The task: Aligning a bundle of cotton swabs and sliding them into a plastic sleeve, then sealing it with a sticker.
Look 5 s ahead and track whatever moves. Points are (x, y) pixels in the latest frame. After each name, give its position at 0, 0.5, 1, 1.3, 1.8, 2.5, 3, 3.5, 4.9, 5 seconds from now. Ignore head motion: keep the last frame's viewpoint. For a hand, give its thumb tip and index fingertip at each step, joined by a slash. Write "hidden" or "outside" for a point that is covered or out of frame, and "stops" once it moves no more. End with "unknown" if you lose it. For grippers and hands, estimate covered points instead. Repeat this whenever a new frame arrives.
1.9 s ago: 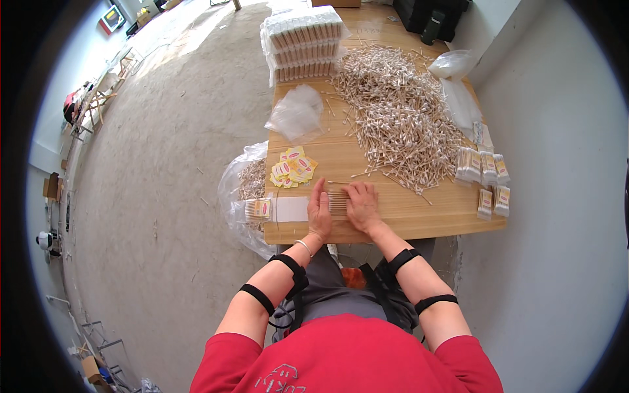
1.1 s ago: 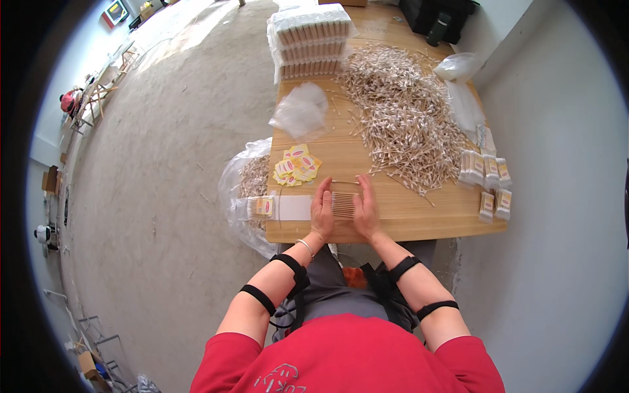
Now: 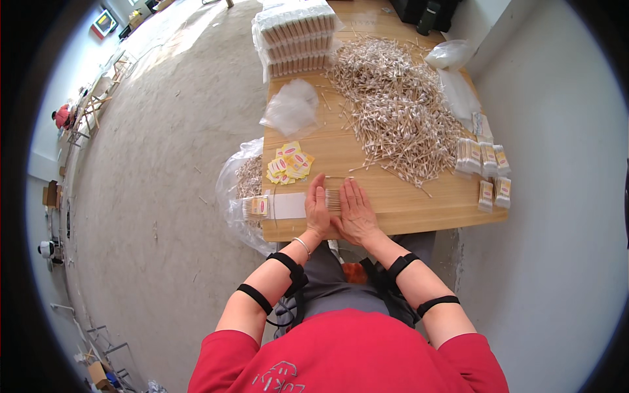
bundle of cotton swabs: (334, 200) (333, 200) (332, 199) (332, 199) (333, 198) (333, 200) (333, 200) (335, 198) (298, 201) (296, 203)
left hand: (319, 186)/(321, 174) (330, 222)/(330, 206) (339, 230)/(334, 207) (340, 231)/(332, 205) (341, 227)/(332, 202) (341, 220)/(331, 196) (335, 215)/(329, 193) (334, 212)/(327, 188) (286, 189)/(289, 177) (286, 189)/(289, 177)

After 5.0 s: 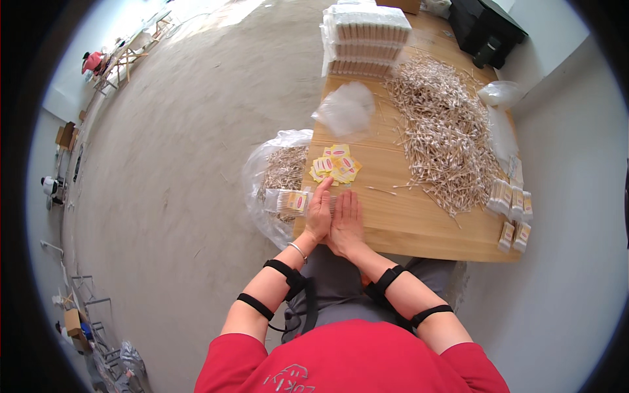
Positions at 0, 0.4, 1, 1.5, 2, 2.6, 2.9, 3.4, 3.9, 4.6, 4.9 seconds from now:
bundle of cotton swabs: (333, 205) (327, 207) (322, 204) (318, 202) hidden hidden hidden hidden hidden hidden hidden
bundle of cotton swabs: hidden hidden hidden hidden hidden hidden (411, 211) (392, 195) (397, 202) (391, 198) (390, 201)
left hand: (327, 190)/(331, 178) (307, 189)/(301, 172) (290, 186)/(294, 178) (285, 183)/(294, 175) (291, 184)/(300, 178) (356, 207)/(358, 189) (380, 215)/(382, 211) (380, 216)/(384, 203) (378, 207)/(378, 191) (373, 213)/(380, 197) (377, 207)/(381, 196)

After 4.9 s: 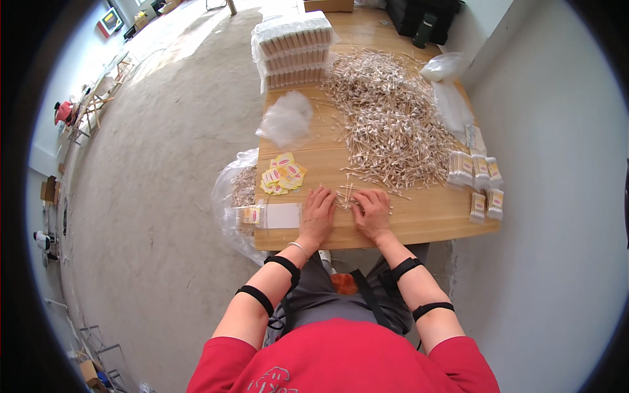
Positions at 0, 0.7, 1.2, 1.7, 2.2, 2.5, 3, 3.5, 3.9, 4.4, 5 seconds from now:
left hand: (333, 206)/(335, 195) (338, 212)/(339, 194) (336, 198)/(336, 194) (335, 204)/(335, 201) (340, 210)/(344, 198) (340, 207)/(343, 195) (341, 212)/(344, 206) (342, 216)/(346, 203) (335, 192)/(338, 181) (343, 193)/(343, 189) (341, 215)/(341, 192)
right hand: (353, 204)/(354, 198) (356, 199)/(356, 193) (357, 198)/(358, 195) (363, 195)/(365, 192) (358, 195)/(358, 192) (364, 208)/(365, 195) (379, 199)/(381, 198) (399, 198)/(401, 195) (369, 196)/(369, 193) (372, 197)/(371, 194) (352, 199)/(355, 183)

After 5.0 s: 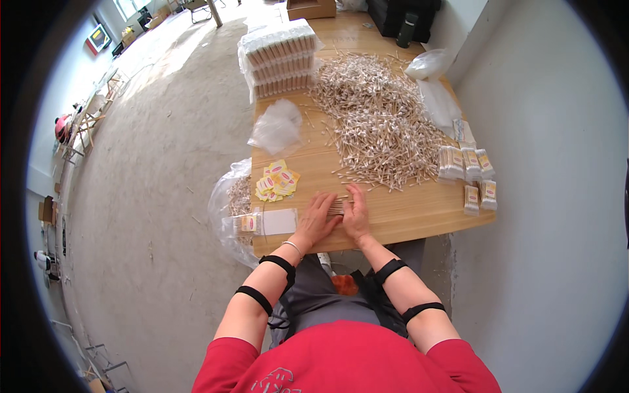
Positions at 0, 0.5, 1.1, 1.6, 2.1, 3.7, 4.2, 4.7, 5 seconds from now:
bundle of cotton swabs: (338, 205) (338, 207) (342, 205) (325, 216) (321, 212) stops
left hand: (336, 217)/(335, 195) (345, 227)/(334, 196) (349, 227)/(339, 197) (315, 209)/(311, 191) (309, 203)/(308, 190) (307, 197)/(310, 186) stops
right hand: (346, 201)/(348, 185) (361, 200)/(363, 187) (355, 204)/(357, 188) (325, 237)/(333, 205) (320, 235)/(327, 203) (331, 204)/(334, 185) (316, 233)/(324, 200) (336, 197)/(342, 178) (331, 200)/(338, 179)

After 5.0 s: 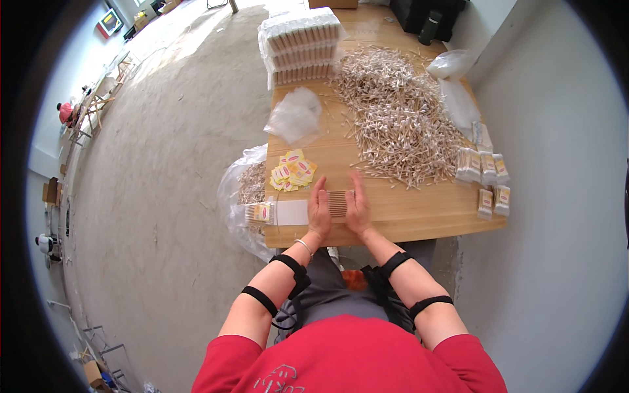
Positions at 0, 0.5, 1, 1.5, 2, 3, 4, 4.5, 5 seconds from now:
left hand: (321, 189)/(323, 178) (320, 190)/(323, 178) (320, 200)/(319, 186) (319, 199)/(318, 186) (322, 192)/(323, 180) (322, 195)/(326, 183) (334, 235)/(331, 214) (335, 236)/(330, 212) (338, 232)/(329, 208)
right hand: (347, 193)/(354, 173) (331, 223)/(343, 190) (328, 222)/(341, 189) (339, 204)/(344, 183) (350, 202)/(357, 180) (331, 224)/(347, 192) unknown

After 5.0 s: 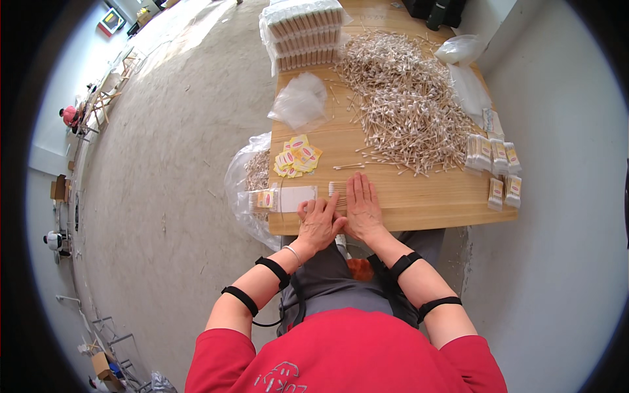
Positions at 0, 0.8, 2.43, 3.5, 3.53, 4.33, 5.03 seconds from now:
bundle of cotton swabs: (339, 195) (338, 195) (340, 194) (341, 196) (340, 196) (335, 198) (304, 197)
left hand: (344, 219)/(335, 194) (343, 212)/(335, 190) (337, 177)/(338, 174) (337, 193)/(338, 183) (337, 194)/(338, 183) (325, 186)/(330, 175) (291, 183)/(299, 171)
right hand: (336, 212)/(352, 178) (335, 211)/(352, 178) (331, 214)/(352, 178) (332, 212)/(351, 178) (332, 211)/(352, 178) (329, 213)/(345, 185) (299, 214)/(311, 184)

